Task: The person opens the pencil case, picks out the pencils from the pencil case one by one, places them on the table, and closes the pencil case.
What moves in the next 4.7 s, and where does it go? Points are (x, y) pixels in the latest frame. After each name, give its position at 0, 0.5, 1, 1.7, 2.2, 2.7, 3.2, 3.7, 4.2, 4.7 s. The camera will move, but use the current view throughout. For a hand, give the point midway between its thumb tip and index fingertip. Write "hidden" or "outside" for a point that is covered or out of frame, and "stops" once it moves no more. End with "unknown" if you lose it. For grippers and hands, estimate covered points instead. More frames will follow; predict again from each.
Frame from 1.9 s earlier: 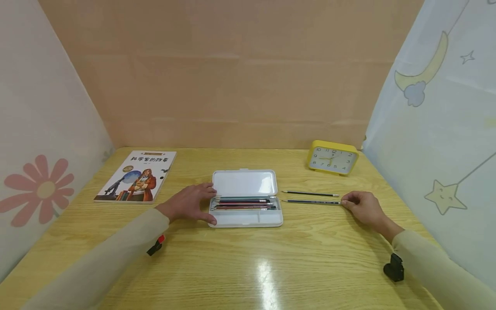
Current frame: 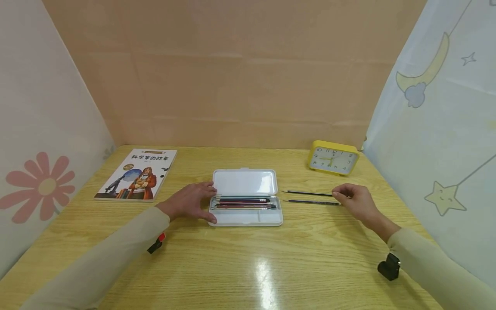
gray-blue pencil: hidden hidden hidden hidden hidden (243, 200) (244, 198) (250, 194) (268, 190) (292, 190)
right hand: (339, 195) (312, 200) (281, 205) (268, 202) (267, 204) (268, 204) (270, 200) (280, 194) (299, 192) (324, 193)

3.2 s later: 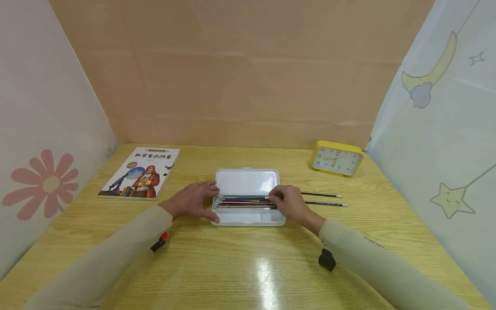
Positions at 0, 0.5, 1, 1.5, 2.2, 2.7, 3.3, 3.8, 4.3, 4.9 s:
gray-blue pencil: (246, 197) (253, 193) (271, 190) (296, 190) (314, 198) (316, 206) stops
right hand: (273, 200) (283, 194) (303, 192) (328, 194) (347, 202) (350, 209) (350, 213) stops

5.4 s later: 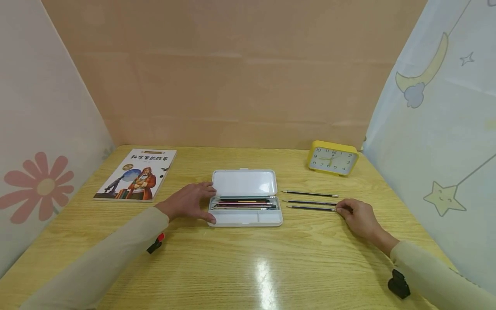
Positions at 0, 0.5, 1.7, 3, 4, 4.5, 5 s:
teal pencil: (243, 197) (243, 197) (243, 197) (244, 197) (246, 197) (251, 197) (257, 198)
right hand: (343, 211) (340, 203) (276, 197) (273, 200) (277, 200) (282, 202) (291, 201)

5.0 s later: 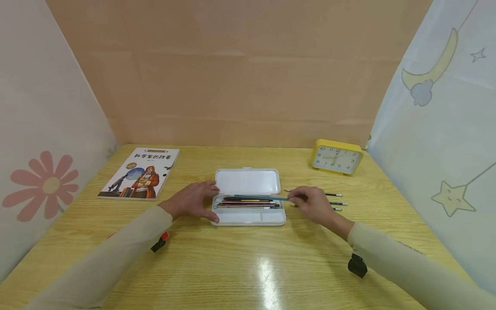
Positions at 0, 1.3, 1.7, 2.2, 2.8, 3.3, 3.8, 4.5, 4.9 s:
teal pencil: (260, 197) (319, 213) (323, 217) stops
right hand: (294, 201) (357, 217) (363, 219) (362, 218) (359, 220) (360, 219) (358, 210) (315, 203) (291, 204)

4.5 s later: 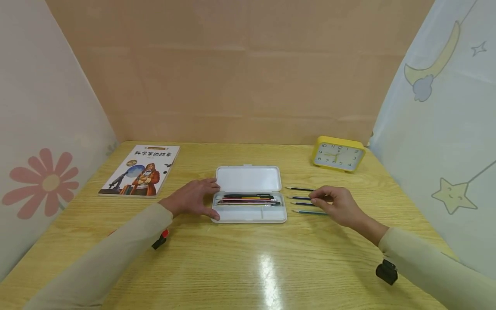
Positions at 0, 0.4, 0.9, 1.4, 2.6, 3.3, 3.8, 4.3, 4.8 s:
red striped pencil: (246, 201) (246, 201) (246, 201) (246, 201) (246, 201) (252, 198) (268, 200) (289, 212) (311, 221)
right hand: (316, 201) (292, 202) (281, 202) (279, 204) (278, 206) (287, 202) (307, 207) (330, 218) (353, 227)

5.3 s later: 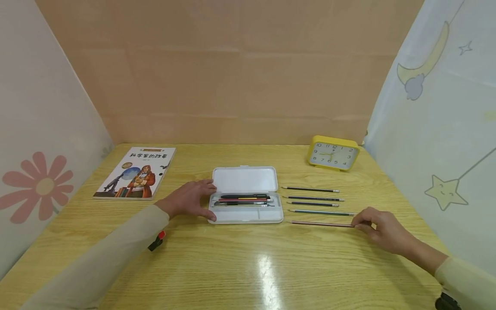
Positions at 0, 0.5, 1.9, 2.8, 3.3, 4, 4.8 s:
right hand: (360, 229) (365, 231) (361, 226) (319, 210) (287, 205) (265, 208) (265, 208)

